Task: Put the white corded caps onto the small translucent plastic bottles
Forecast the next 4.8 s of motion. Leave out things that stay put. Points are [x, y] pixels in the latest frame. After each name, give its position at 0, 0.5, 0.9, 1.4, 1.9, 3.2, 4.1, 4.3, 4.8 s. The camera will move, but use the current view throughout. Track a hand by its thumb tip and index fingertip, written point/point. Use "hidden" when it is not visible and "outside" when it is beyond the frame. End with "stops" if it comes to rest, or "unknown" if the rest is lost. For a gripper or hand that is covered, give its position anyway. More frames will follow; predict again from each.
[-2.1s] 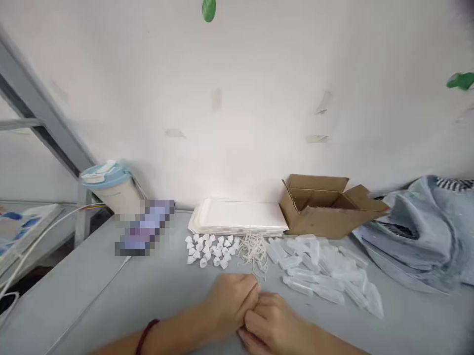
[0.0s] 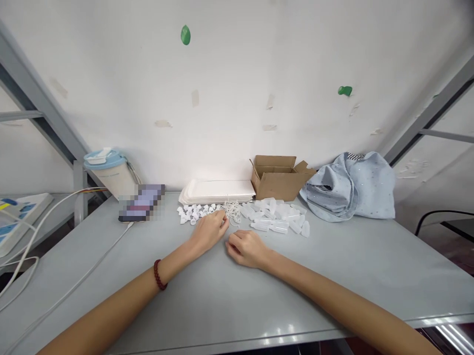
small translucent plastic bottle: [260, 227] [257, 226] [258, 228] [254, 229] [240, 241] [240, 245] [239, 243] [239, 247] [210, 238]
white corded cap: hidden [225, 208] [215, 213] [218, 222] [232, 232] [237, 232] [239, 230] [239, 233] [212, 226]
left hand: [224, 219]/[225, 223] [224, 216]/[226, 218] [215, 211]/[216, 214] [216, 223]/[221, 226] [229, 234]/[234, 235] [231, 242]/[242, 236] [237, 250]/[244, 235] [238, 251]/[245, 237] [209, 247]/[215, 230]
right hand: [228, 244]/[234, 250] [266, 221]/[264, 221] [276, 228]/[267, 225] [265, 232]/[258, 234] [240, 246]/[236, 238] [239, 240]/[231, 238] [236, 244]/[232, 248] [236, 244]/[230, 240] [234, 250]/[229, 246]

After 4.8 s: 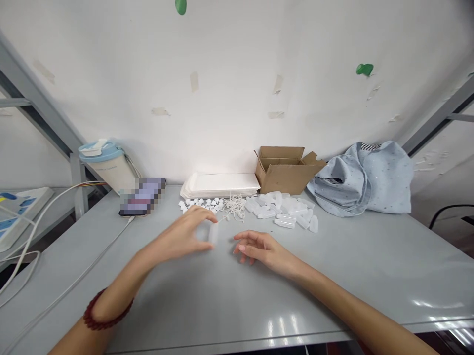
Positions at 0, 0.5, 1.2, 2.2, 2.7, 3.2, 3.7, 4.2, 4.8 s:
small translucent plastic bottle: [213, 234] [182, 246] [177, 243] stops
small translucent plastic bottle: [266, 215] [266, 215] [266, 215] [266, 215] [266, 215] [265, 215] [263, 214] [261, 221] [238, 245]
white corded cap: [216, 221] [188, 230] [184, 229] stops
white corded cap: hidden hidden hidden hidden hidden hidden [224, 218] [226, 228] [232, 237]
left hand: [213, 243]/[218, 225] [178, 255]/[186, 239] [172, 252]/[183, 234] [167, 253]/[183, 236] [172, 255]/[185, 237] [220, 227]/[230, 222] [219, 227]/[230, 223] [225, 230]/[230, 232] [231, 237]/[233, 240]
right hand: [238, 246]/[233, 242] [241, 239]/[238, 244] [243, 238]/[240, 244] [244, 236]/[243, 245] [245, 237]/[243, 245] [259, 225]/[252, 224] [274, 220]/[260, 216] [270, 222]/[257, 221] [241, 250]/[236, 242]

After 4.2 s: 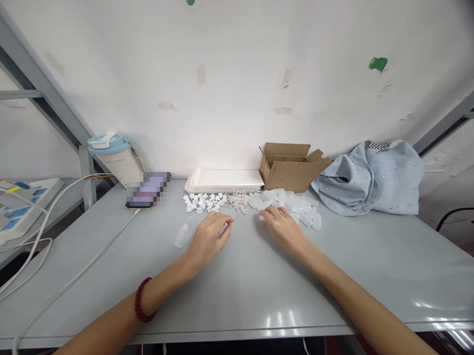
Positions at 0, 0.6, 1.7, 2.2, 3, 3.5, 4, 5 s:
small translucent plastic bottle: [264, 217] [241, 239] [247, 240] [250, 237] [244, 243] [238, 240] [202, 234] [192, 237]
white corded cap: [230, 223] [235, 232] [241, 229] [246, 224] [246, 230] [240, 227] [203, 221] [196, 224]
left hand: [228, 224]/[233, 227] [234, 231]/[236, 234] [237, 233]/[241, 233] [249, 251]/[248, 226] [243, 248]/[252, 229] [236, 246]/[245, 228] [202, 240]/[205, 227] [182, 246]/[199, 232]
right hand: [273, 219]/[259, 217] [244, 244]/[239, 236] [245, 234]/[244, 230] [252, 228]/[245, 226] [245, 236]/[234, 230] [238, 253]/[232, 232] [243, 242]/[238, 236] [244, 244]/[238, 246]

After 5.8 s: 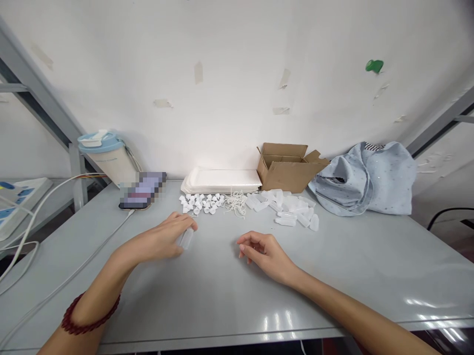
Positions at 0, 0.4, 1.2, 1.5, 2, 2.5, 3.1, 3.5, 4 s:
small translucent plastic bottle: [261, 206] [261, 206] [261, 206] [261, 206] [262, 209] [264, 216] [247, 233] [250, 231] [254, 226]
white corded cap: hidden hidden hidden hidden [233, 214] [228, 214] [239, 223] [244, 225] [247, 219]
left hand: [176, 247]/[194, 234] [182, 249]/[195, 232] [231, 230]/[237, 225] [249, 225]/[248, 215] [230, 217]/[237, 219] [229, 213]/[229, 214] [238, 223]/[241, 222] [239, 228]/[248, 227] [240, 231]/[252, 225]
right hand: [241, 247]/[236, 248] [241, 247]/[237, 249] [268, 215]/[262, 213] [268, 212]/[259, 205] [267, 221]/[255, 217] [263, 220]/[257, 212] [248, 239]/[242, 226] [249, 236]/[246, 218] [255, 228]/[249, 218]

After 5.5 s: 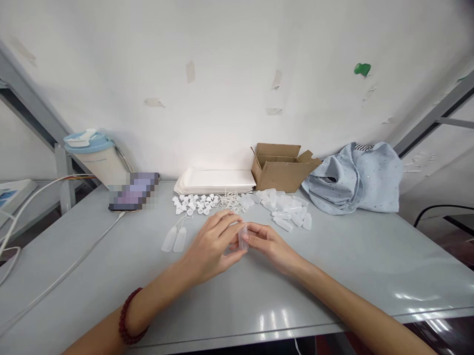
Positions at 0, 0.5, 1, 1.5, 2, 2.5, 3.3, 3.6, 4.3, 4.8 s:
small translucent plastic bottle: [243, 238] [197, 234] [189, 239] [188, 240] [187, 241] hidden hidden hidden [189, 238] [189, 238]
small translucent plastic bottle: [282, 225] [282, 225] [282, 225] [282, 225] [282, 225] [282, 225] [280, 221] [269, 225] [245, 244] [245, 246]
white corded cap: [244, 224] [199, 220] [193, 227] [192, 227] [191, 227] hidden hidden [189, 225] stops
white corded cap: [219, 228] [219, 228] [219, 228] [219, 228] [219, 228] [219, 228] [222, 230] [223, 228] [239, 234] [242, 234]
left hand: [241, 243]/[249, 227] [197, 243]/[199, 225] [182, 248]/[193, 233] [180, 248]/[195, 236] [176, 251]/[193, 237] [214, 234]/[217, 229] [216, 233]/[223, 239] [219, 231]/[226, 234] [235, 237]/[240, 240] [234, 243]/[246, 242]
right hand: [242, 233]/[231, 231] [242, 232]/[236, 231] [241, 233]/[237, 235] [242, 231]/[238, 235] [242, 231]/[238, 235] [249, 224]/[246, 225] [286, 225]/[281, 222] [272, 228]/[268, 224] [249, 250]/[240, 244] [247, 249]/[236, 235]

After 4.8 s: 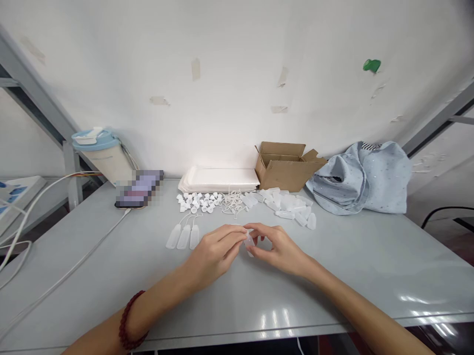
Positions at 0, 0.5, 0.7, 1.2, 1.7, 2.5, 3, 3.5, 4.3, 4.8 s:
small translucent plastic bottle: [250, 245] [249, 244] [249, 244] [252, 241] [248, 246] [242, 242] [209, 235] [199, 237] [199, 232] [199, 229]
white corded cap: [247, 233] [247, 232] [247, 232] [249, 226] [248, 231] [244, 227] [210, 221] [204, 225] [202, 223] [201, 222]
left hand: [238, 242]/[250, 241] [234, 242]/[249, 242] [234, 243]/[251, 243] [249, 254]/[253, 227] [246, 250]/[253, 231] [241, 248]/[246, 231] [209, 241]/[213, 231] [196, 242]/[205, 233] [223, 233]/[222, 223] [240, 235]/[238, 226]
right hand: [251, 247]/[240, 233] [249, 244]/[242, 237] [247, 243]/[245, 239] [253, 236]/[244, 232] [249, 240]/[239, 235] [244, 247]/[234, 232] [243, 248]/[236, 237] [243, 248]/[237, 243] [249, 231]/[246, 229] [249, 215]/[244, 206]

